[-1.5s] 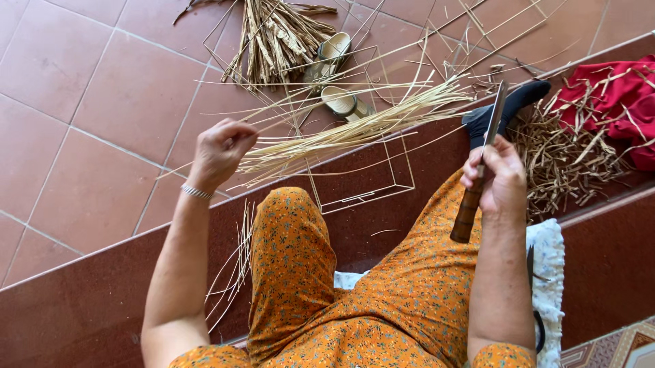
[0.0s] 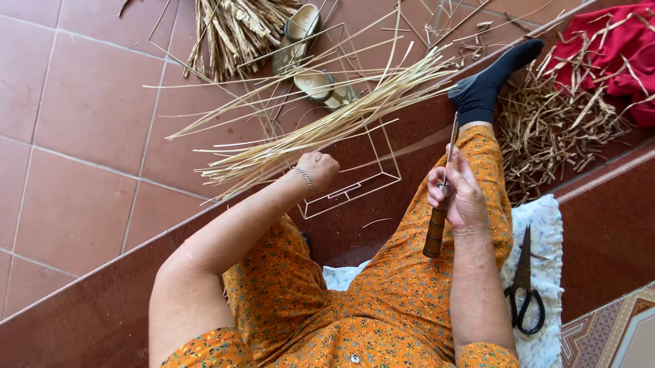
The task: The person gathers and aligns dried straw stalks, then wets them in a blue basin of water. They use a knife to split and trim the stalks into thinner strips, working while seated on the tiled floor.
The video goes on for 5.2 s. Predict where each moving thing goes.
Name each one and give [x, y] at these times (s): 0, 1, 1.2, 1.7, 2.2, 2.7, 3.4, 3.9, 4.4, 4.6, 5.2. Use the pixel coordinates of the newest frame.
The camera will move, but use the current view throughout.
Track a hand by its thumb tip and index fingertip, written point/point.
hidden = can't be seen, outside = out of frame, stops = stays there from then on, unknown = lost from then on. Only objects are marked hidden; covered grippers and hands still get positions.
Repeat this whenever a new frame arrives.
knife with wooden handle: [445, 186] [429, 216] [416, 231] [356, 251] [352, 257] [355, 248] [388, 219] [405, 202] [338, 240] [360, 224] [456, 182]
long thin straw strip: hidden [466, 152] [440, 155] [389, 171] [429, 149] [448, 148] [445, 150] [409, 153] [342, 198] [324, 210] [316, 165]
left hand: [323, 176]/[319, 173] [276, 220]/[283, 209] [293, 228]/[298, 219] [315, 233]/[326, 233] [306, 241]/[315, 235] [296, 254]/[304, 249] [246, 274]/[253, 271] [204, 277]/[212, 267] [304, 233]/[299, 221] [290, 236]/[288, 233] [245, 231]/[247, 225]
right hand: [451, 163]/[448, 144] [433, 205]/[434, 150] [414, 218]/[408, 161] [350, 248]/[338, 213] [344, 252]/[335, 218] [349, 246]/[342, 217] [383, 215]/[383, 188] [395, 201]/[399, 173] [329, 237]/[331, 211] [350, 222]/[353, 198] [448, 170]/[447, 140]

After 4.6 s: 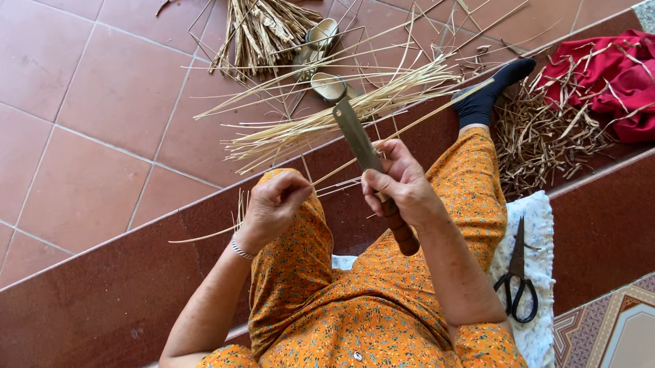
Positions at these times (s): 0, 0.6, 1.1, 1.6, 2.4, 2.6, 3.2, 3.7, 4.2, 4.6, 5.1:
knife with wooden handle: [376, 177] [462, 137] [355, 194] [437, 173] [404, 165] [435, 148] [517, 118] [512, 130] [469, 161] [461, 167] [459, 169]
long thin straw strip: [343, 167] [337, 133] [376, 138] [426, 112] [463, 112] [453, 111] [373, 131] [352, 71] [337, 79] [339, 77] [341, 84]
left hand: [309, 192]/[307, 189] [268, 187]/[270, 182] [316, 184]/[317, 177] [284, 196]/[290, 189] [288, 206]/[295, 206] [265, 210]/[273, 207] [216, 190]/[221, 181] [219, 129]/[220, 125] [229, 113]/[229, 110] [236, 116]/[236, 113] [232, 109]/[234, 107]
right hand: [368, 173]/[371, 155] [456, 123]/[455, 103] [353, 185]/[344, 162] [438, 145]/[429, 109] [401, 157]/[400, 140] [433, 139]/[434, 122] [518, 102]/[520, 91] [521, 115]/[519, 103] [473, 145]/[470, 134] [464, 150]/[461, 139] [462, 153]/[459, 141]

